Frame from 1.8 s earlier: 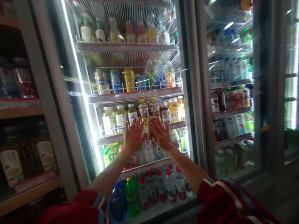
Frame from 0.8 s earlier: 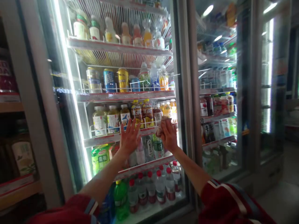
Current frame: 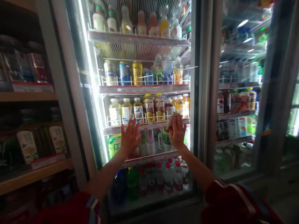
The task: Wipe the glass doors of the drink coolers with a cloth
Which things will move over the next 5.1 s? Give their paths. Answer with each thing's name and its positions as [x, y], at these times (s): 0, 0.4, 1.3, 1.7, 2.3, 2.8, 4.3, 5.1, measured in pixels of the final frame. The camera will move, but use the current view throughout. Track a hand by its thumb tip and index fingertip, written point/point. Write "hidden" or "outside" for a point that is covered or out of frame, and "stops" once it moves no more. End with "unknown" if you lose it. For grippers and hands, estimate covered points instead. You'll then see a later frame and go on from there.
beige cleaning cloth: [173, 122] [155, 127] [129, 139] [122, 142] [134, 143] [148, 142] [177, 142] [146, 149]
left hand: [141, 134]/[141, 122] [134, 136]/[133, 125] [117, 145]/[115, 133] [108, 147]/[107, 135] [115, 153]/[116, 141] [136, 153]/[138, 141] [149, 159]/[153, 148] [120, 169]/[121, 154]
right hand: [170, 128]/[170, 119] [155, 133]/[153, 125] [131, 144]/[126, 135] [122, 148]/[116, 140] [135, 148]/[130, 140] [146, 149]/[144, 139] [175, 148]/[176, 138] [146, 157]/[142, 147]

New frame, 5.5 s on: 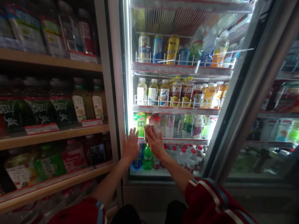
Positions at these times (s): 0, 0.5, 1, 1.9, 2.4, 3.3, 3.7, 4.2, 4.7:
beige cleaning cloth: [149, 133] [140, 135] [150, 138] [174, 138] [185, 139] [208, 133] [192, 140] [165, 144] [145, 143]
left hand: [136, 143]/[139, 131] [130, 146]/[131, 134] [132, 149]/[134, 137] [152, 151]/[156, 139] [161, 152]/[164, 141] [182, 148]/[187, 138] [170, 147]/[174, 136] [144, 155]/[147, 144] [131, 156]/[132, 144]
right hand: [149, 139]/[145, 131] [140, 140]/[135, 133] [149, 144]/[145, 136] [171, 143]/[170, 135] [180, 143]/[180, 135] [206, 139]/[208, 129] [192, 143]/[193, 133] [166, 150]/[164, 140] [145, 149]/[141, 142]

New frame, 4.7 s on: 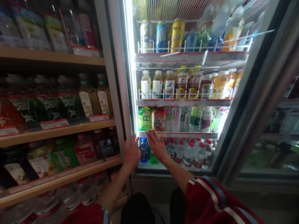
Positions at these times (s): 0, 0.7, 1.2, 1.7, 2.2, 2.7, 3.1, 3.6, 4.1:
beige cleaning cloth: [151, 137] [153, 140] [172, 136] [187, 136] [206, 139] [228, 139] [198, 129] [174, 128] [151, 117]
left hand: [137, 150]/[139, 138] [140, 149]/[142, 137] [152, 149]/[153, 137] [163, 148]/[165, 136] [173, 148]/[176, 137] [183, 150]/[187, 138] [185, 148]/[190, 138] [176, 136]/[177, 128] [154, 126]/[155, 117]
right hand: [152, 143]/[147, 135] [154, 145]/[149, 138] [171, 142]/[168, 134] [185, 142]/[183, 132] [203, 142]/[205, 132] [223, 141]/[229, 133] [198, 135]/[203, 124] [182, 130]/[181, 119] [180, 124]/[181, 114]

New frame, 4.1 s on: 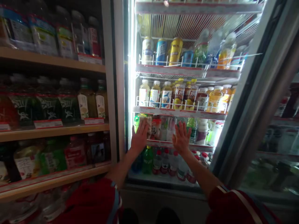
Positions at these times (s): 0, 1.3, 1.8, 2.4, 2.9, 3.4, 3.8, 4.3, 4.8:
beige cleaning cloth: [145, 125] [148, 126] [148, 121] [149, 116] [143, 126] [155, 127] [163, 123] [172, 126] [176, 133]
right hand: [174, 134]/[175, 124] [171, 136]/[173, 124] [174, 137]/[175, 125] [152, 128]/[149, 118] [144, 132]/[139, 122] [156, 131]/[152, 121] [162, 129]/[159, 120] [169, 133]/[167, 124] [175, 139]/[172, 130]

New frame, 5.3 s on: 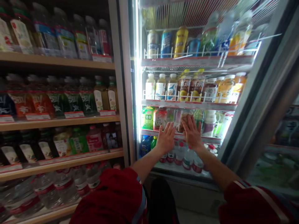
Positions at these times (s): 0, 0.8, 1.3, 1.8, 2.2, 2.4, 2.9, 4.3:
beige cleaning cloth: [185, 123] [201, 121] [208, 124] [225, 124] [221, 122] [223, 113] [211, 107] [171, 103]
left hand: [173, 139]/[175, 127] [175, 140]/[177, 129] [177, 142]/[179, 131] [183, 142]/[187, 130] [188, 136]/[194, 125] [182, 126]/[186, 114] [165, 119]/[167, 108] [170, 110]/[174, 102]
right hand: [184, 128]/[182, 120] [194, 127]/[195, 118] [198, 128]/[205, 119] [217, 128]/[227, 118] [216, 125]/[223, 115] [215, 118]/[221, 107] [206, 111]/[210, 101] [174, 111]/[175, 95]

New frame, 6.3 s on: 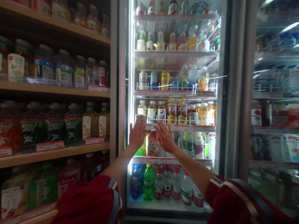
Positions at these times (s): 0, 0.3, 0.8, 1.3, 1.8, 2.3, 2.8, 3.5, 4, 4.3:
beige cleaning cloth: [141, 123] [145, 124] [158, 121] [173, 121] [183, 122] [193, 124] [204, 125] [204, 123] [181, 121] [185, 117]
left hand: [145, 130]/[145, 120] [147, 132]/[141, 121] [145, 135]/[138, 122] [153, 135]/[149, 123] [161, 136]/[160, 124] [170, 138]/[170, 126] [174, 137]/[175, 125] [168, 133]/[168, 121] [160, 132]/[159, 121] [154, 132]/[152, 121]
right hand: [158, 134]/[153, 126] [146, 133]/[142, 125] [156, 128]/[154, 121] [168, 128]/[166, 120] [179, 128]/[177, 120] [189, 130]/[186, 122] [200, 130]/[200, 121] [199, 129]/[201, 119] [180, 129]/[178, 119] [181, 123]/[181, 113]

